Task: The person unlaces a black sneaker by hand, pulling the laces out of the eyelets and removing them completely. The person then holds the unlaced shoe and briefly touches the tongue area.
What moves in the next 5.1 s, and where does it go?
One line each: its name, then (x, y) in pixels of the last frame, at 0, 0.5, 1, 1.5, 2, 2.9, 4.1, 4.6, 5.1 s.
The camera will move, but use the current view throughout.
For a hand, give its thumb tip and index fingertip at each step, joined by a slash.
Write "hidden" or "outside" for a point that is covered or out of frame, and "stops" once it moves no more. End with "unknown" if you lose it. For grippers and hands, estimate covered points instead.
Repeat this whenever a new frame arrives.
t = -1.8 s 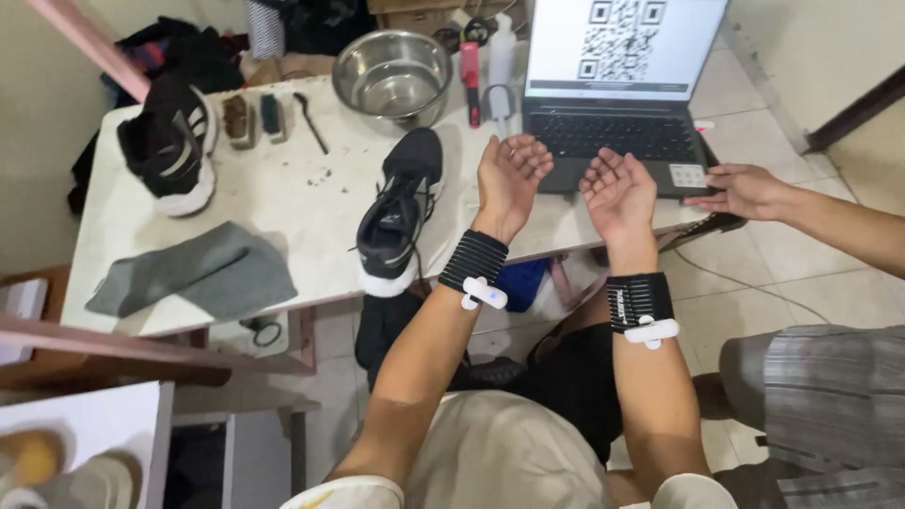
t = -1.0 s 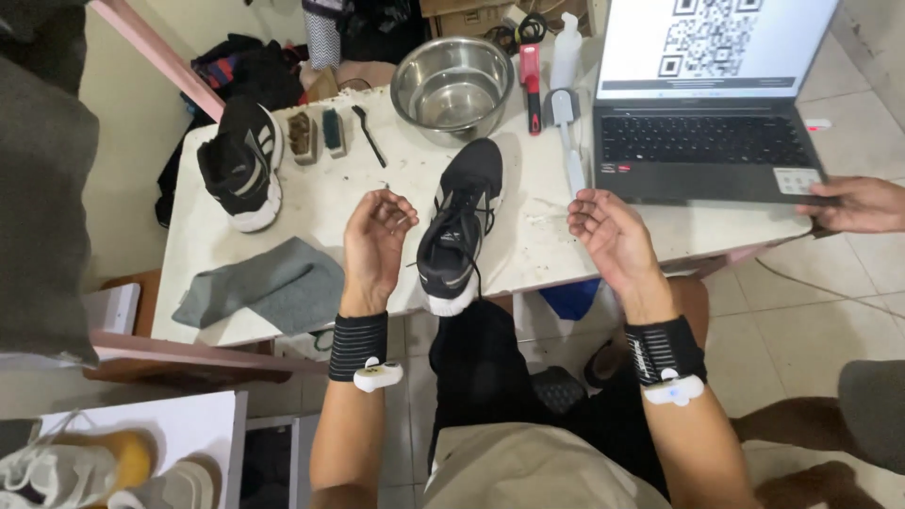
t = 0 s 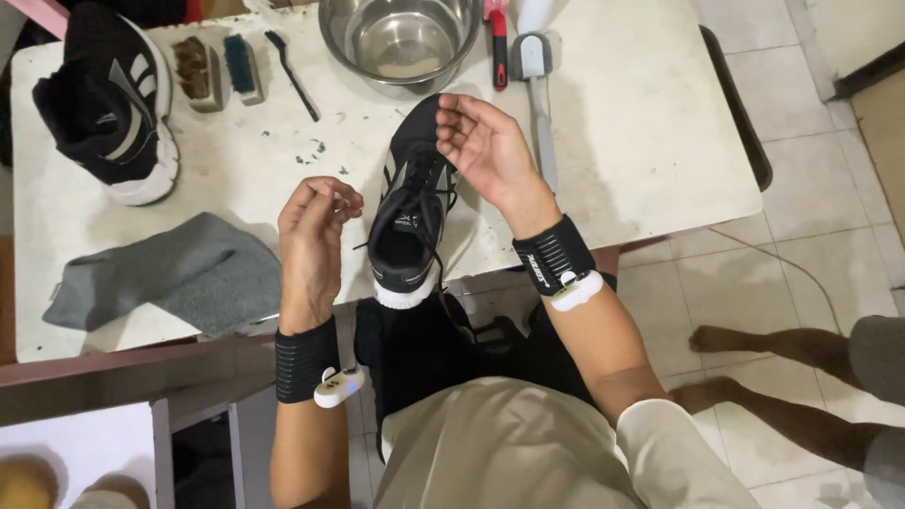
black sneaker with white sole: (414, 202) (414, 202) (414, 202) (411, 209) (416, 210) (404, 209) (435, 202) stops
black shoelace: (420, 188) (420, 188) (422, 192) (412, 209) (412, 205) (397, 188) (437, 197) (443, 199) (442, 191)
left hand: (327, 182)/(341, 197) (361, 189)/(362, 178) (391, 209)/(384, 183) (394, 223)/(379, 196) (392, 219)/(383, 202) (369, 195)/(361, 186) (408, 203)/(398, 182) stops
right hand: (465, 99)/(444, 99) (449, 112)/(434, 110) (422, 166)/(409, 161) (392, 199)/(378, 187) (388, 188)/(392, 191) (415, 202)/(416, 177) (407, 170)/(388, 160) (403, 181)/(405, 181) (414, 145)/(409, 139)

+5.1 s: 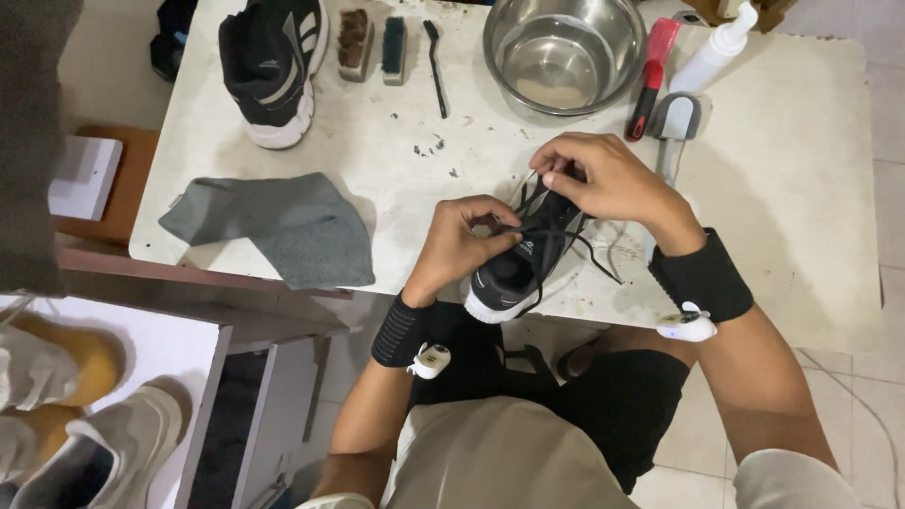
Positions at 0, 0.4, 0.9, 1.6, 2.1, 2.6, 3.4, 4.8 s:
black sneaker with white sole: (534, 236) (539, 239) (542, 237) (541, 236) (540, 233) (540, 235) (543, 237) (557, 223)
black shoelace: (549, 230) (553, 233) (556, 233) (538, 225) (537, 220) (530, 213) (530, 236) (541, 198)
left hand: (520, 238)/(521, 221) (522, 239)/(523, 223) (522, 238)/(525, 223) (516, 237)/(521, 220) (514, 238)/(521, 223) (515, 235)/(520, 219) (515, 236)/(517, 221) (528, 301)/(517, 287)
right hand: (545, 184)/(542, 176) (525, 220)/(527, 217) (524, 217)/(526, 215) (535, 204)/(524, 191) (531, 190)/(540, 189) (523, 217)/(506, 201) (518, 215)/(524, 210) (563, 243)/(559, 248)

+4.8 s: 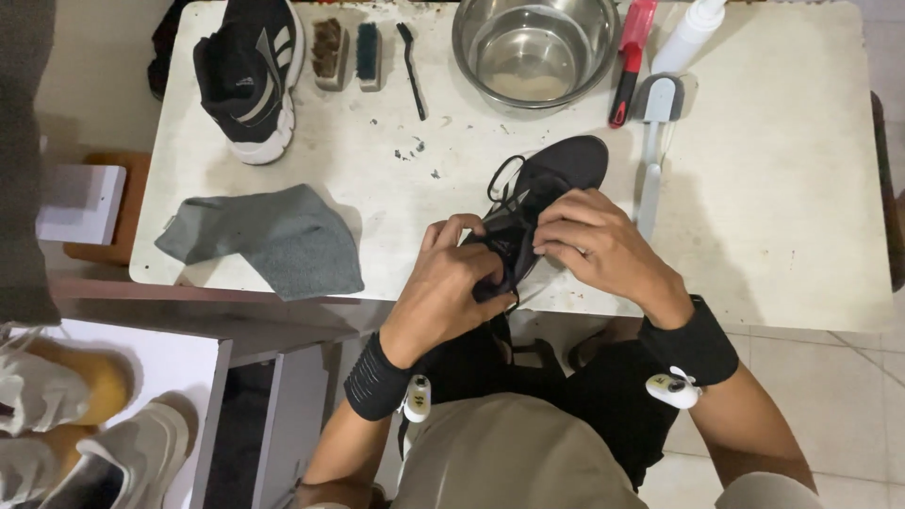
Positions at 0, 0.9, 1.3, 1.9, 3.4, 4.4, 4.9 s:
black shoelace: (512, 195) (518, 194) (522, 194) (526, 194) (533, 204) (523, 193) (515, 192)
left hand: (505, 299)/(493, 287) (501, 291)/(489, 291) (499, 290)/(488, 288) (498, 294)/(492, 290) (498, 293)/(501, 270) (497, 256)/(505, 242) (497, 274)/(501, 219)
right hand: (538, 239)/(534, 244) (541, 241)/(539, 247) (555, 238)/(554, 219) (598, 197)/(599, 201) (567, 230)/(571, 226) (545, 227)/(542, 222) (539, 218)/(537, 218)

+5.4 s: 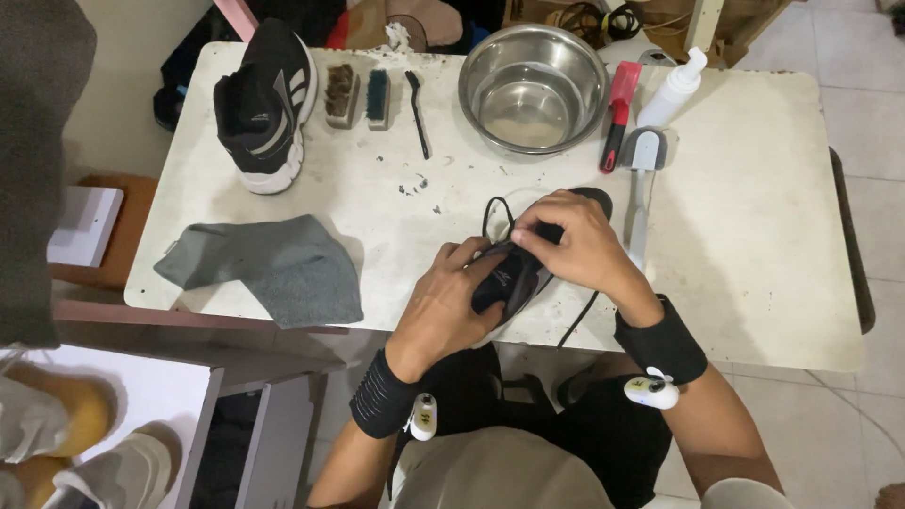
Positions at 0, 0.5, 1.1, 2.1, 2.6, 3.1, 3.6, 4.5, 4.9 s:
black shoelace: (506, 229) (522, 236) (514, 230) (512, 224) (509, 232) (513, 245) (521, 221) (522, 217) (526, 255)
right hand: (518, 236)/(519, 238) (554, 252)/(546, 245) (519, 248)/(514, 245) (521, 234)/(519, 240) (518, 234)/(507, 222) (508, 238)/(498, 237) (544, 201)/(540, 187) (533, 201)/(532, 198) (503, 238)/(506, 244)

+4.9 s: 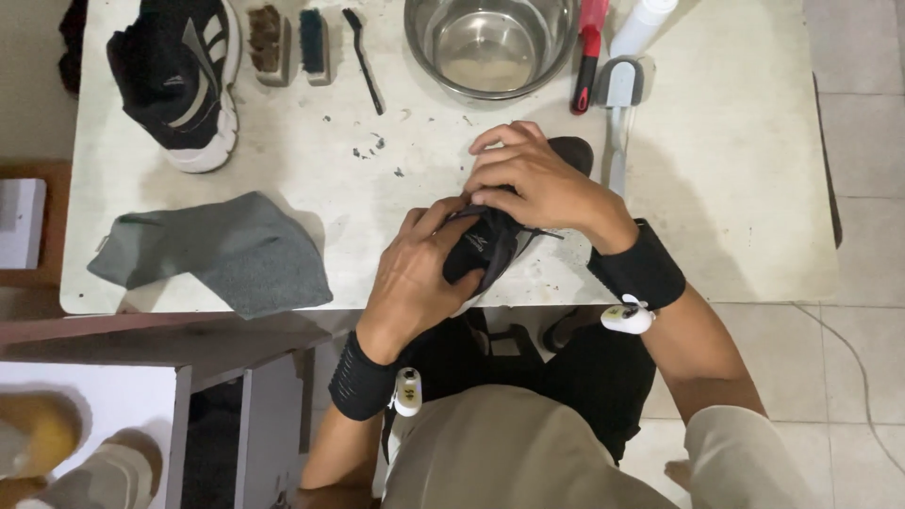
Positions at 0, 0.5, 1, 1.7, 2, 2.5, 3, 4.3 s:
black shoelace: (498, 215) (499, 171) (480, 196) (503, 159) (504, 161) (505, 161) (503, 168) (497, 183)
right hand: (471, 199)/(476, 205) (525, 131)/(529, 133) (480, 198)/(483, 200) (518, 233)/(510, 227) (513, 232)/(510, 228) (512, 233)/(517, 229) (523, 243)/(521, 231) (536, 261)/(547, 231)

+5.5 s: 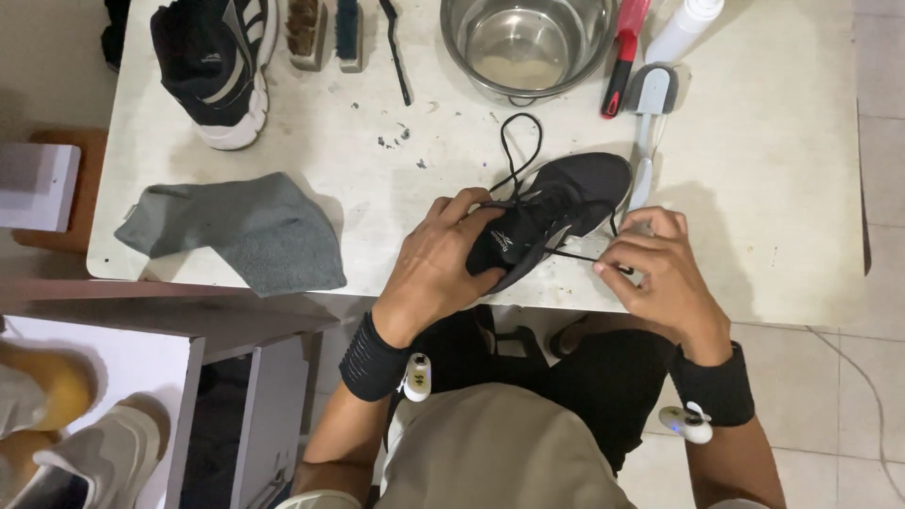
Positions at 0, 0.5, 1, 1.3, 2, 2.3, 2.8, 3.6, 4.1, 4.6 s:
black shoelace: (523, 191) (526, 182) (518, 171) (517, 171) (573, 151) (536, 153) (528, 158) (525, 158) (519, 159) (516, 161)
right hand: (599, 262)/(609, 276) (638, 241)/(649, 254) (531, 223)/(547, 222) (523, 211)/(538, 216) (599, 173)/(610, 148) (528, 206)/(519, 210) (533, 200)/(549, 203) (540, 187)/(542, 190) (525, 197)/(528, 203) (524, 201)/(525, 202)

